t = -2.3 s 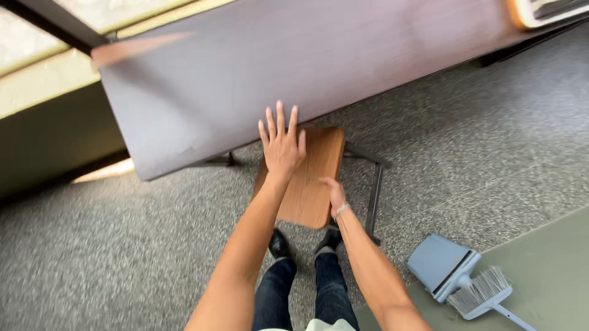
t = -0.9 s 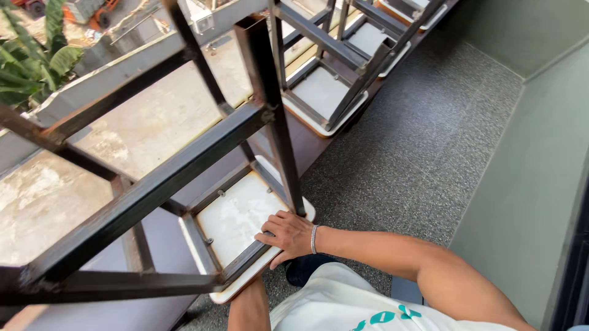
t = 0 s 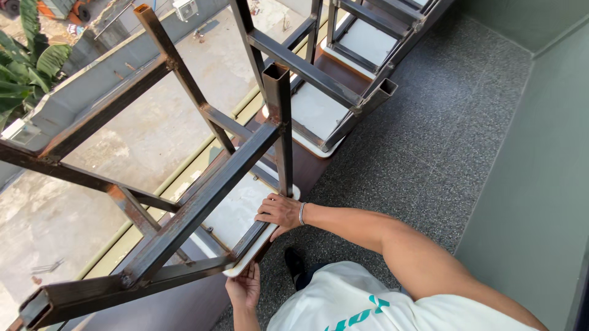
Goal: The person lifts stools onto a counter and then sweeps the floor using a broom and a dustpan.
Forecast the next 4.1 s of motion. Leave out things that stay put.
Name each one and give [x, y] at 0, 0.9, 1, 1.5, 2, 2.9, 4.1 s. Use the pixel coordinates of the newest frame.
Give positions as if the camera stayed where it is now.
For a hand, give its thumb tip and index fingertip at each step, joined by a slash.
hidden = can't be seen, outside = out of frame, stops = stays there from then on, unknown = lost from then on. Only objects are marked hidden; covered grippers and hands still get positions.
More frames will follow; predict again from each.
light blue broom: [503, 325] [503, 325] [503, 325] [503, 325] [503, 325] hidden outside
left hand: [229, 261]/[242, 255] [247, 298]/[247, 307] [256, 330]/outside outside [365, 262]/[356, 260] [401, 188]/[392, 195] [371, 223]/[358, 225]
right hand: [272, 241]/[255, 216] [290, 327]/[271, 301] outside/[287, 304] [458, 204]/[496, 169] [568, 172]/outside [548, 195]/[552, 185] outside

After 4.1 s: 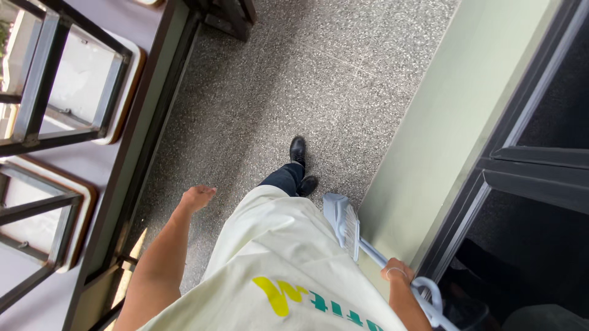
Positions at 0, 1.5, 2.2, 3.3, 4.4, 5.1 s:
light blue broom: [373, 254] outside outside outside outside outside
light blue long-handled dustpan: [337, 215] outside outside outside outside outside
left hand: [217, 189]/[211, 191] outside outside outside outside outside
right hand: [386, 272]/[389, 268] outside outside outside outside outside

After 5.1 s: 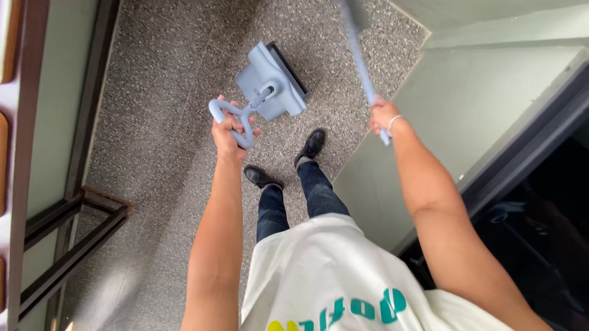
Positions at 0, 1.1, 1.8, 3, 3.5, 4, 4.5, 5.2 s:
light blue broom: [360, 64] [366, 114] [359, 134] [336, 69] [300, 75] [305, 59] [332, 85] outside
light blue long-handled dustpan: [264, 93] [251, 82] [248, 76] [218, 71] [201, 78] [173, 77] [155, 76] [159, 55]
left hand: [239, 127]/[223, 100] [221, 90]/[220, 47] [226, 78]/[231, 41] [184, 103]/[170, 76] [178, 116]/[159, 93] [151, 97]/[137, 67] [135, 94]/[129, 57] [117, 85]/[103, 61]
right hand: [370, 108]/[368, 107] [383, 159]/[381, 153] [357, 179]/[361, 172] [383, 109]/[379, 98] [345, 99]/[341, 94] [326, 103]/[326, 102] [339, 129]/[343, 123] [334, 46]/[336, 41]

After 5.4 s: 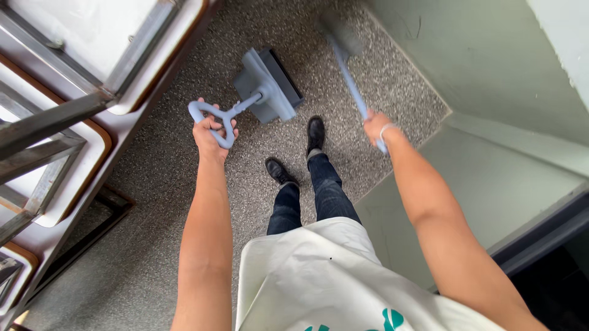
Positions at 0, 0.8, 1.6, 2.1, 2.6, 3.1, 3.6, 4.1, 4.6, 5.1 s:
light blue broom: [351, 83] [314, 70] [298, 58] [286, 14] [272, 60] [319, 48] [294, 110] [242, 46] [246, 85] [244, 142]
light blue long-handled dustpan: [258, 95] [244, 86] [227, 82] [226, 86] [220, 102] [213, 137] [209, 134] [187, 129] [177, 154] [179, 176]
left hand: [215, 123]/[200, 98] [212, 129]/[193, 109] [190, 140]/[170, 127] [187, 156]/[167, 150] [191, 167]/[172, 157] [186, 185]/[167, 167] [178, 192]/[159, 175] [160, 199]/[144, 191] [166, 205]/[148, 194] [168, 218]/[151, 204]
right hand: [367, 117]/[367, 111] [347, 96]/[345, 93] [347, 63]/[339, 57] [284, 53]/[288, 24] [302, 87]/[297, 70] [334, 82]/[336, 73] [348, 132]/[343, 118] [266, 84]/[264, 62] [288, 99]/[283, 82] [289, 155]/[285, 140]

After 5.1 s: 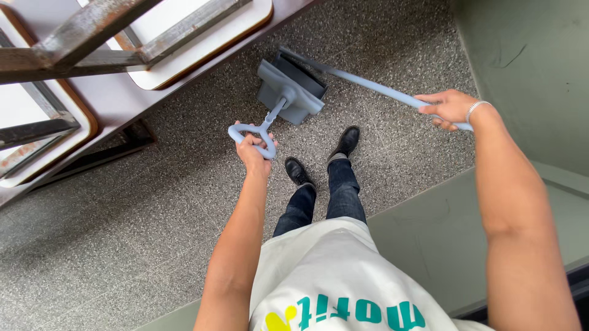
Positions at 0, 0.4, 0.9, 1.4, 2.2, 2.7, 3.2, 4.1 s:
light blue broom: [368, 85] [354, 90] [472, 66] [381, 137] [370, 181] [385, 198] [382, 214] [479, 202]
light blue long-handled dustpan: [283, 98] [286, 100] [311, 97] [313, 97] [314, 115] [331, 118] [336, 128] [369, 153]
left hand: [257, 138]/[236, 120] [255, 136]/[235, 118] [270, 132]/[257, 103] [269, 132]/[258, 103] [278, 126]/[282, 91] [296, 115]/[308, 84] [300, 126]/[318, 96] [314, 153]/[315, 121]
right hand: [421, 108]/[414, 95] [382, 117]/[380, 106] [467, 110]/[472, 102] [416, 178]/[411, 165] [391, 238]/[391, 225] [368, 228]/[366, 225] [367, 260]/[371, 253] [459, 231]/[459, 226]

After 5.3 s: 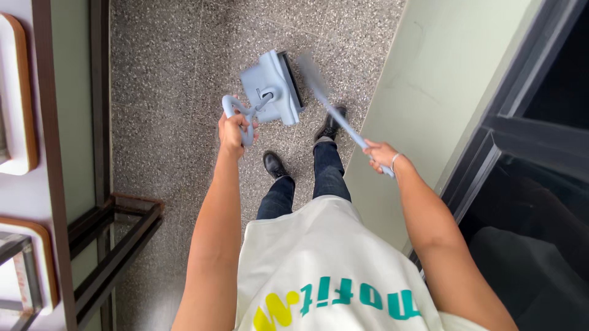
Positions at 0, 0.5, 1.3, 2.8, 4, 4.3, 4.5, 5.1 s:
light blue broom: [338, 117] [377, 115] [372, 116] [330, 200] [318, 163] [278, 188] [298, 152] [249, 160]
light blue long-handled dustpan: [265, 96] [267, 120] [272, 139] [251, 207] [206, 215] [206, 208] [201, 198] [184, 196]
left hand: [244, 124]/[236, 99] [241, 139]/[237, 112] [243, 164]/[237, 139] [241, 222]/[233, 199] [190, 236]/[177, 214] [191, 235]/[175, 214] [183, 240]/[163, 221] [175, 229]/[155, 214]
right hand: [367, 151]/[365, 142] [375, 152]/[373, 149] [375, 152]/[375, 151] [346, 225]/[347, 212] [330, 190]/[332, 188] [308, 202]/[306, 190] [346, 172]/[340, 160] [289, 167]/[283, 156]

